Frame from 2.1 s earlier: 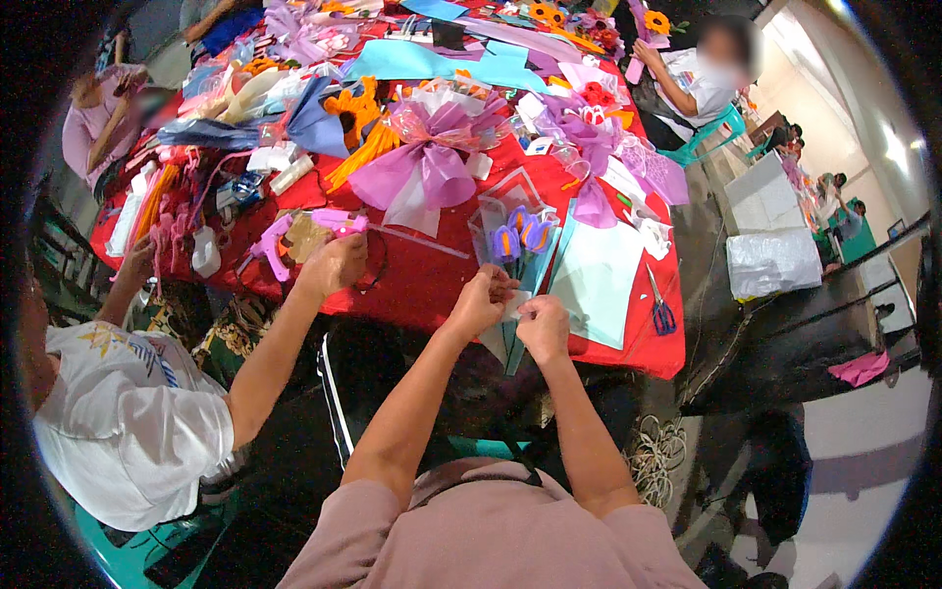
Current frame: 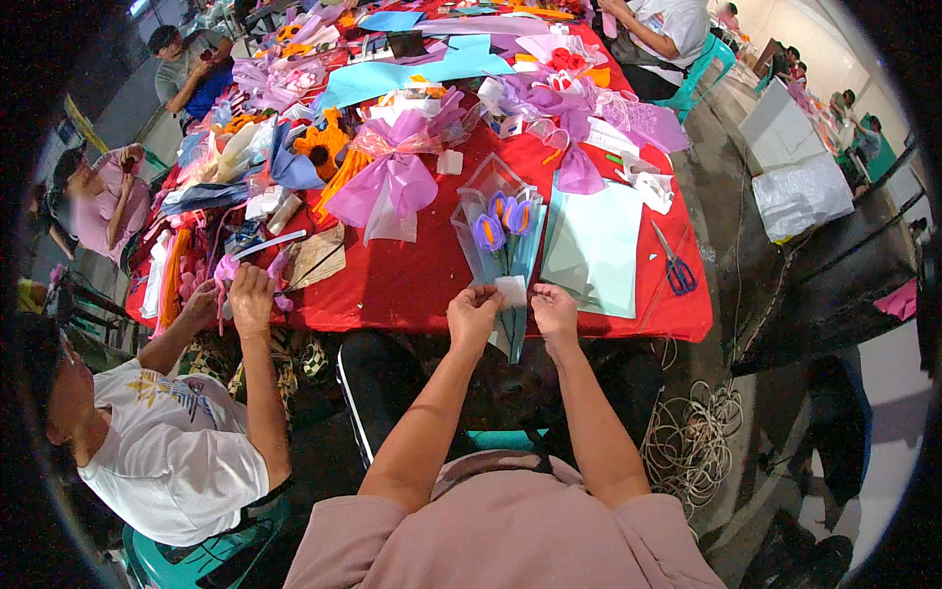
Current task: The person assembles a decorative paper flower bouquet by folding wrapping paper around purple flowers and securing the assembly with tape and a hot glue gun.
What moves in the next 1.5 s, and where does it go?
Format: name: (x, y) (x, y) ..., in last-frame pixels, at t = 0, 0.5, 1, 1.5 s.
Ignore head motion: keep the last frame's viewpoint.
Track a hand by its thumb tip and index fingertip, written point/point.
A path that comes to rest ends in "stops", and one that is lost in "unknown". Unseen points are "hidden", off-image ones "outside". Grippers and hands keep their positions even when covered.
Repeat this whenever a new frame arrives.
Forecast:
left hand: (499, 294)/(493, 293) (495, 291)/(486, 286) (488, 287)/(482, 279) (488, 293)/(476, 280)
right hand: (532, 297)/(533, 289) (530, 302)/(533, 294) (585, 329)/(589, 323) (617, 290)/(632, 284)

